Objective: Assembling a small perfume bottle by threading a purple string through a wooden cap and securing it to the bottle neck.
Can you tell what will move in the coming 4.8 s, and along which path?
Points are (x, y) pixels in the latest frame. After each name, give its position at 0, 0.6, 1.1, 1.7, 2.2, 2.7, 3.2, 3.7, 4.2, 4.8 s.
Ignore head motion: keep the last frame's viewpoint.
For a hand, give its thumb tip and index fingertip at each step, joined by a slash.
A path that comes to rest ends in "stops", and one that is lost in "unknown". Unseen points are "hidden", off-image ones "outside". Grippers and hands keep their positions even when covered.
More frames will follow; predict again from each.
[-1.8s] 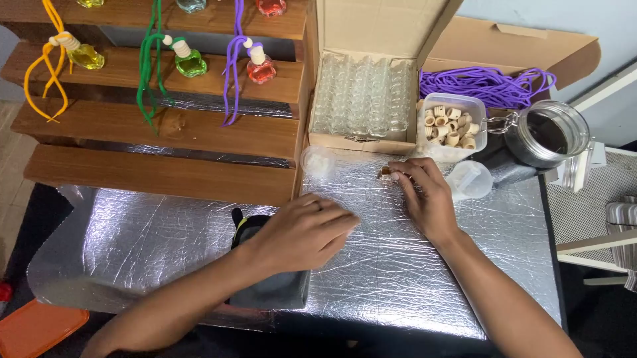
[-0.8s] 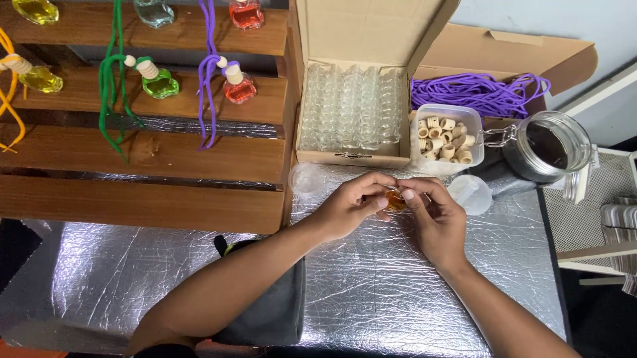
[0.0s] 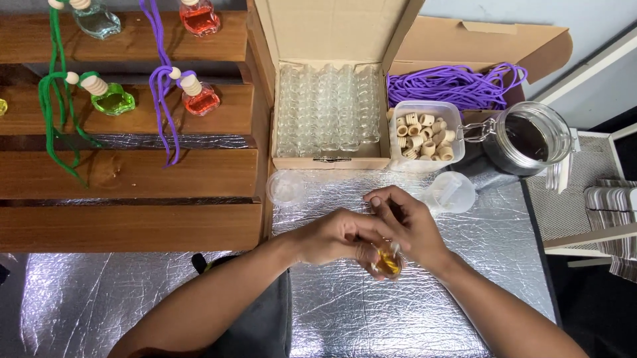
small glass perfume bottle with amber liquid: (388, 262) (378, 289) (369, 309) (384, 247) (373, 200) (373, 203) (380, 218) (380, 252) (349, 214) (353, 232)
small wooden cap: hidden hidden hidden hidden hidden hidden hidden (429, 141) (393, 187) (374, 197)
left hand: (381, 260)/(406, 244) (370, 286)/(400, 276) (365, 306)/(396, 297) (378, 250)/(401, 227) (366, 204)/(379, 176) (366, 208)/(383, 182) (374, 219)/(391, 195) (374, 253)/(399, 235) (343, 215)/(358, 190) (347, 229)/(366, 210)
right hand: (375, 197)/(365, 198) (375, 205)/(365, 197) (373, 198)/(365, 198) (425, 174)/(417, 170) (419, 141)/(423, 130) (417, 147)/(419, 138) (417, 140)/(418, 126) (428, 157)/(423, 135) (394, 199)/(393, 178) (377, 208)/(372, 185)

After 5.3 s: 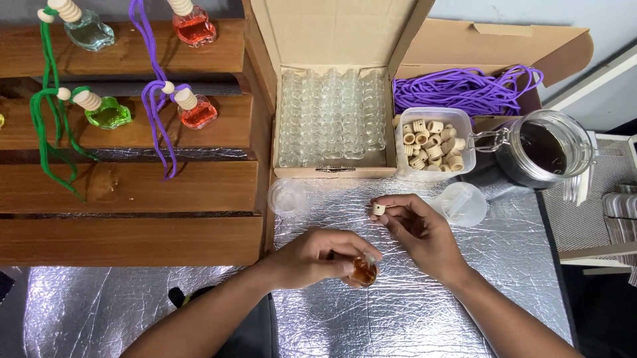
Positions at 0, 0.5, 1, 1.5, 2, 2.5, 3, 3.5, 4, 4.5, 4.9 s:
small glass perfume bottle with amber liquid: (363, 271) (355, 238) (360, 245) (360, 245) (359, 240) (360, 250) (364, 268) (364, 268) (363, 276) (357, 242) (364, 290)
small wooden cap: (378, 209) (386, 211) (391, 208) (391, 206) (391, 206) (390, 209) stops
left hand: (356, 268)/(379, 254) (348, 239)/(366, 219) (352, 246)/(371, 228) (352, 246)/(370, 227) (351, 243)/(369, 223) (354, 251)/(371, 232) (358, 268)/(378, 251) (359, 270)/(378, 253) (358, 272)/(382, 258) (349, 242)/(367, 217) (359, 288)/(380, 274)
right hand: (384, 221)/(379, 198) (386, 221)/(386, 198) (392, 222)/(394, 194) (393, 222)/(396, 192) (393, 221)/(395, 194) (393, 229)/(393, 198) (396, 227)/(395, 198) (395, 229)/(393, 202) (390, 226)/(398, 194) (389, 228)/(394, 206) (393, 230)/(396, 203)

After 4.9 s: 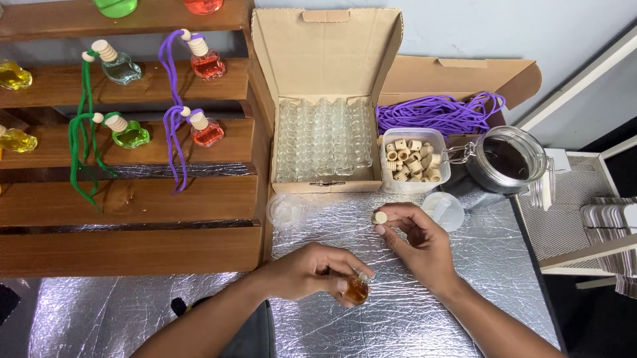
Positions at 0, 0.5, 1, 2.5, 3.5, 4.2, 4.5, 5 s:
small glass perfume bottle with amber liquid: (355, 290) (355, 270) (351, 259) (355, 274) (356, 287) (344, 237) (355, 294) (351, 257)
left hand: (350, 288)/(370, 276) (349, 271)/(365, 258) (345, 258)/(364, 240) (349, 271)/(365, 257) (350, 284)/(369, 272) (337, 240)/(348, 218) (349, 294)/(369, 281) (346, 260)/(360, 239)

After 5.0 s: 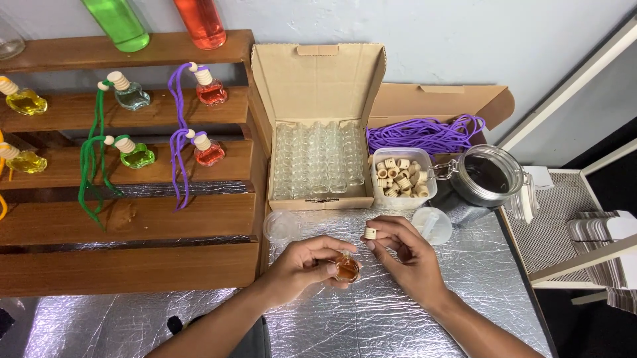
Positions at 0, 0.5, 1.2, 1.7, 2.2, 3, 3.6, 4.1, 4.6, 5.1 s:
small glass perfume bottle with amber liquid: (345, 268) (348, 268) (343, 256) (345, 264) (333, 239) (350, 280) (351, 293) (351, 289) (349, 277) (335, 243)
small wooden cap: (370, 234) (370, 233) (369, 235) (369, 237) (365, 240) (364, 242) stops
left hand: (340, 271)/(354, 251) (340, 271)/(353, 253) (337, 260)/(348, 241) (338, 266)/(351, 250) (326, 244)/(333, 221) (345, 280)/(360, 263) (344, 295)/(363, 281) (345, 290)/(361, 275) (342, 277)/(358, 262) (329, 247)/(337, 226)
right hand: (372, 250)/(368, 224) (374, 250)/(369, 224) (375, 248)/(369, 226) (372, 252)/(368, 231) (361, 255)/(356, 236) (368, 259)/(359, 235) (365, 257)/(358, 233) (363, 258)/(358, 235) (364, 256)/(359, 235) (371, 249)/(364, 228)

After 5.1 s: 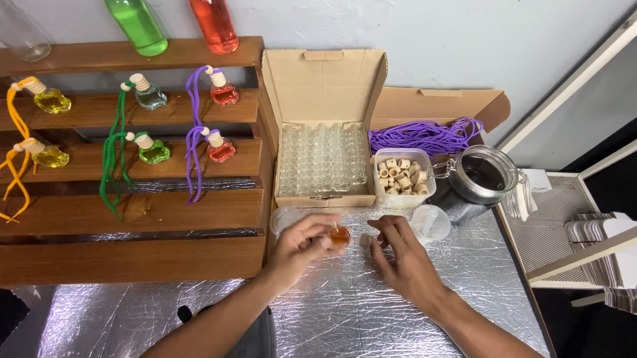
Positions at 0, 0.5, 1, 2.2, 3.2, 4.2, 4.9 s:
small glass perfume bottle with amber liquid: (338, 237) (339, 235) (338, 237) (333, 230) (347, 259) (327, 222) (327, 224)
purple string: hidden hidden hidden hidden (377, 246) (370, 260) (392, 322)
left hand: (333, 240)/(340, 221) (333, 241)/(343, 217) (331, 240)/(342, 218) (327, 235)/(335, 210) (341, 262)/(355, 247) (321, 225)/(326, 201) (322, 228)/(328, 206)
right hand: (372, 243)/(366, 224) (400, 222)/(395, 211) (403, 138)/(407, 132) (388, 148)/(388, 140) (377, 285)/(371, 277) (370, 245)/(363, 230) (384, 269)/(385, 259)

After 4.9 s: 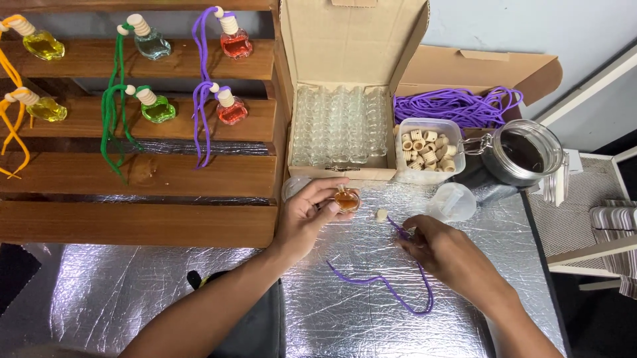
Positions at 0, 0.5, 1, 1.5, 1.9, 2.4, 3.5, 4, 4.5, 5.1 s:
small glass perfume bottle with amber liquid: (346, 201) (363, 228) (363, 230) (362, 224) (366, 271) (369, 261) (355, 219) (354, 204) stops
purple string: (406, 303) (401, 281) (399, 280) stops
left hand: (341, 205)/(348, 181) (354, 229)/(370, 210) (353, 231)/(370, 212) (354, 225)/(370, 205) (359, 270)/(380, 257) (363, 257)/(381, 243) (354, 222)/(364, 207) (348, 204)/(361, 196) (349, 206)/(361, 190) (351, 227)/(372, 220)
right hand: (402, 250)/(403, 240) (399, 213)/(396, 201) (398, 221)/(392, 213) (397, 224)/(393, 215) (395, 222)/(392, 214) (396, 223)/(394, 215) (396, 225)/(393, 214) (392, 223)/(389, 212) (386, 227)/(379, 215) (383, 233)/(378, 225)

